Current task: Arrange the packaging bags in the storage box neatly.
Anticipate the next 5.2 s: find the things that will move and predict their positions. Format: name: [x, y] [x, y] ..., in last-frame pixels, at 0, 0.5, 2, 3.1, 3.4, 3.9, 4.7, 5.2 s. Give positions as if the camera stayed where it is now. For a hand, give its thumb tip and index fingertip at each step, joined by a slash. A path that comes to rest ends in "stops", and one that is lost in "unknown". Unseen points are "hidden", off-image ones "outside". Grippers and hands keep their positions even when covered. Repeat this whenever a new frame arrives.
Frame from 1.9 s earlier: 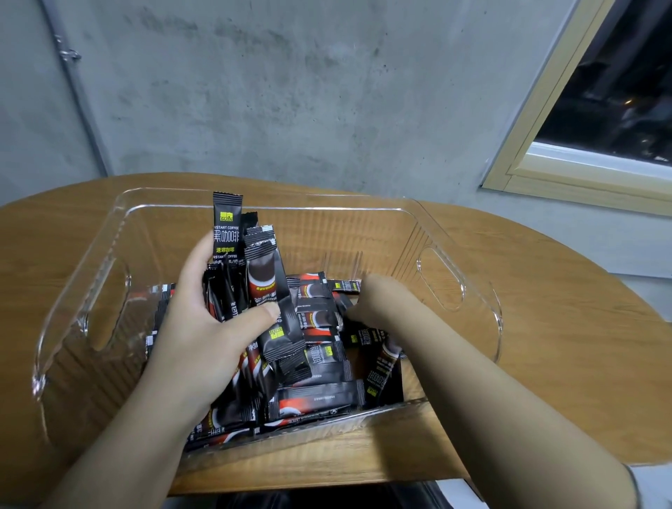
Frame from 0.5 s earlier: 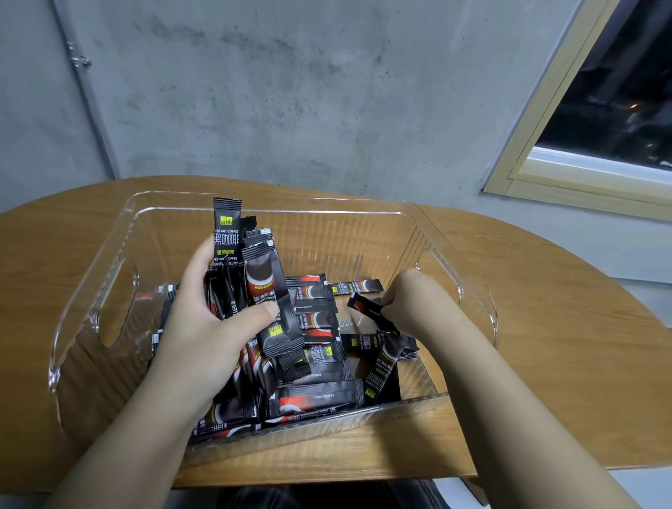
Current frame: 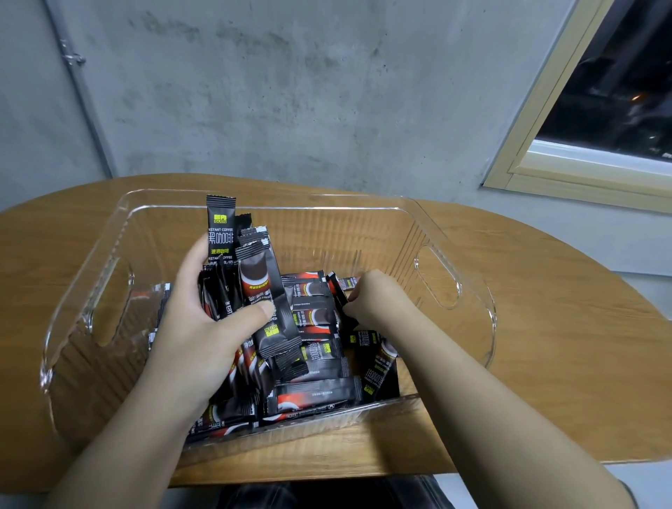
bunch of black coffee sachets: [245, 309] [245, 309] [256, 318] [250, 317] stops
black coffee sachet with yellow logo: [365, 338] [365, 338] hidden hidden hidden [355, 323] [362, 316] [358, 310]
black coffee sachet with cup picture: [380, 366] [380, 366] [380, 366] [380, 366] [380, 366] [393, 368] [405, 370] [411, 371]
left hand: [278, 305]/[231, 221] [276, 308]/[231, 224] [284, 320]/[242, 238] [275, 318]/[233, 236] [281, 317]/[237, 238] [271, 318]/[235, 238] [273, 316]/[234, 237] [280, 317]/[231, 236]
right hand: [354, 308]/[358, 312] [337, 309]/[340, 319] [345, 329]/[346, 341] [380, 303]/[367, 300] [384, 319]/[385, 324] [379, 324]/[348, 313] [392, 352]/[361, 335] [384, 315]/[388, 325]

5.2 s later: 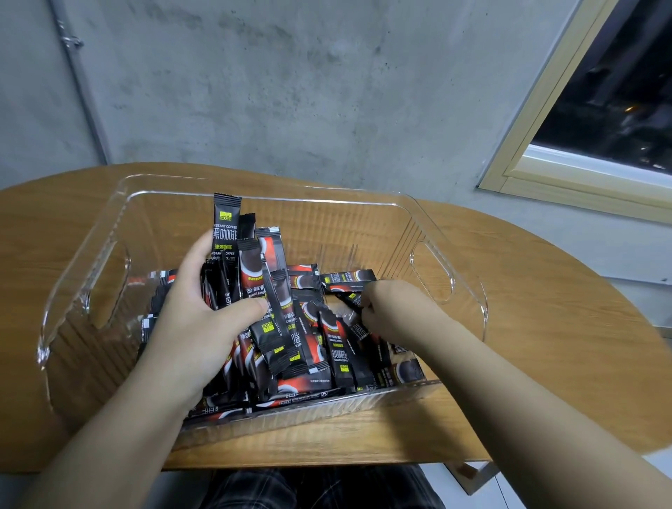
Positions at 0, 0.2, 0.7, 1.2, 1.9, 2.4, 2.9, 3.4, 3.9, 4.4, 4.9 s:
black coffee sachet with yellow logo: [353, 302] [351, 304] [345, 304] [352, 307] [354, 288] [350, 286] [359, 268] [334, 287] [336, 294] [342, 302] [343, 305]
black coffee sachet with cup picture: [403, 364] [401, 364] [401, 364] [396, 362] [387, 358] stops
left hand: [277, 305]/[231, 223] [276, 304]/[231, 223] [276, 304]/[228, 221] [266, 299]/[224, 220] [269, 301]/[229, 223] [265, 300]/[227, 220] [264, 295]/[215, 216] [263, 296]/[220, 217] [265, 297]/[223, 218] [272, 303]/[234, 224] [266, 302]/[230, 222]
right hand: [378, 309]/[382, 318] [364, 308]/[374, 310] [360, 302]/[337, 290] [385, 314]/[381, 317] [392, 310]/[380, 310] [403, 303]/[400, 307] [400, 282]/[391, 289] [329, 295]/[352, 293] [361, 305]/[355, 300] [375, 302]/[358, 298] [381, 301]/[358, 295]

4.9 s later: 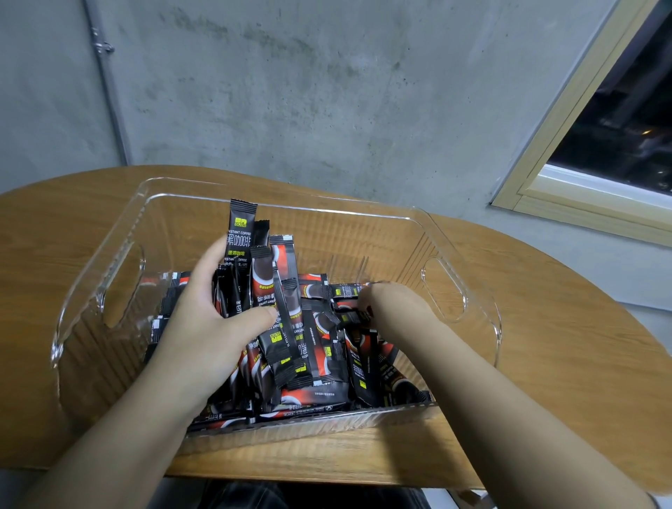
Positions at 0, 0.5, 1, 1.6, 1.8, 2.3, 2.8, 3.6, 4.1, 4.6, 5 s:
black and red coffee sachet: hidden [372, 345] [389, 319] [360, 298] [357, 300] [353, 302] [361, 302] [361, 302] [361, 302] [361, 302] hidden
right hand: [390, 315]/[367, 307] [355, 337]/[353, 319] [403, 288]/[385, 281] [391, 305]/[383, 285] [392, 304]/[380, 300] [379, 303]/[362, 293] [360, 327]/[364, 309] [398, 352]/[377, 341] [401, 304]/[388, 301] [398, 301]/[392, 285] [390, 314]/[382, 296]

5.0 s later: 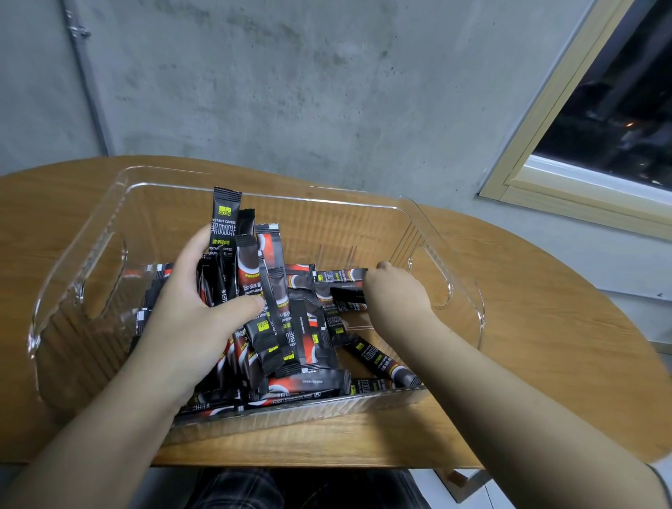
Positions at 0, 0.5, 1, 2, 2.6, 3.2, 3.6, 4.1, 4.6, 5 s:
black coffee sachet with cup picture: [380, 362] [380, 362] [380, 362] [380, 362] [380, 362] [380, 362] [384, 361] [363, 340] [368, 348] [368, 348]
black coffee sachet with cup picture: [334, 317] [334, 317] [334, 306] [354, 326] [354, 326] [343, 323] [348, 318] [348, 318] [348, 318] [343, 323]
left hand: [263, 296]/[227, 215] [264, 299]/[235, 220] [264, 299]/[234, 221] [266, 299]/[239, 218] [274, 307]/[243, 220] [273, 306]/[239, 218] [273, 307]/[244, 221] [268, 303]/[241, 221] [270, 307]/[237, 219] [269, 305]/[231, 217]
right hand: [378, 302]/[370, 285] [343, 303]/[356, 311] [337, 311]/[355, 312] [378, 305]/[361, 283] [368, 301]/[338, 288] [356, 336]/[356, 321] [361, 354]/[389, 347] [363, 323]/[362, 314] [380, 321]/[357, 316] [380, 323]/[342, 312]

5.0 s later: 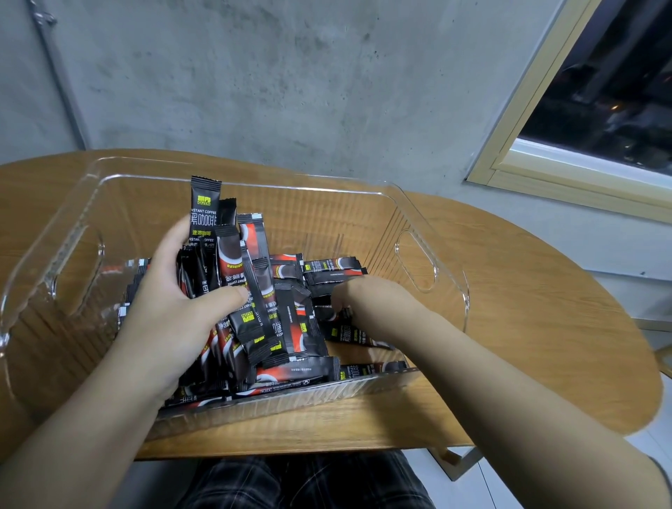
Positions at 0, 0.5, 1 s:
right hand: [368, 309]/[330, 300] [358, 322]/[350, 307] [363, 330]/[353, 321]

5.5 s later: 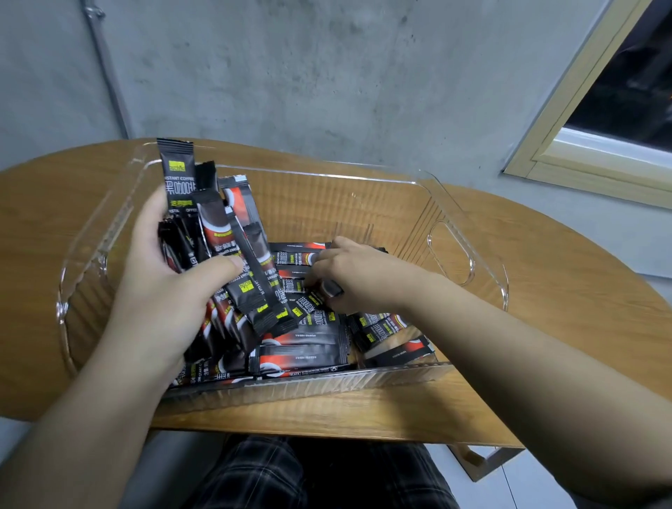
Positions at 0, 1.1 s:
bunch of black coffee sachets: [218, 262] [237, 270]
left hand: [249, 256]/[195, 172] [261, 267]/[218, 183]
right hand: [327, 298]/[300, 277] [400, 312]/[403, 321]

